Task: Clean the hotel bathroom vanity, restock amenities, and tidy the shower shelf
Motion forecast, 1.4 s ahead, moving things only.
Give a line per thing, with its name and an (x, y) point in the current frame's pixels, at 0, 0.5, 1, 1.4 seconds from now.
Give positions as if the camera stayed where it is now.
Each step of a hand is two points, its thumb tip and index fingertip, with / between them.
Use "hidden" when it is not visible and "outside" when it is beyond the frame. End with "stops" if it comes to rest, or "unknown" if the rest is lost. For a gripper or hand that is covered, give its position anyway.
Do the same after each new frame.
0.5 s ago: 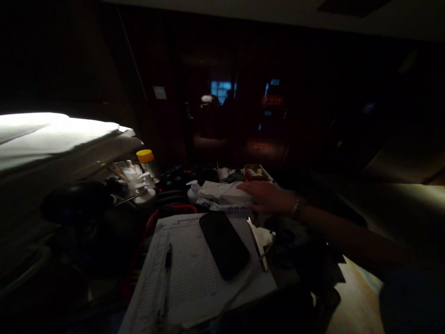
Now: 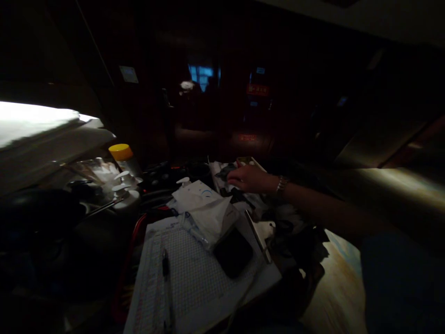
long white amenity packet: (197, 234) (197, 234) (201, 272) (216, 281)
right hand: (229, 191)/(228, 190) (248, 190)/(239, 172) (258, 186)/(256, 190) (247, 184)/(241, 188)

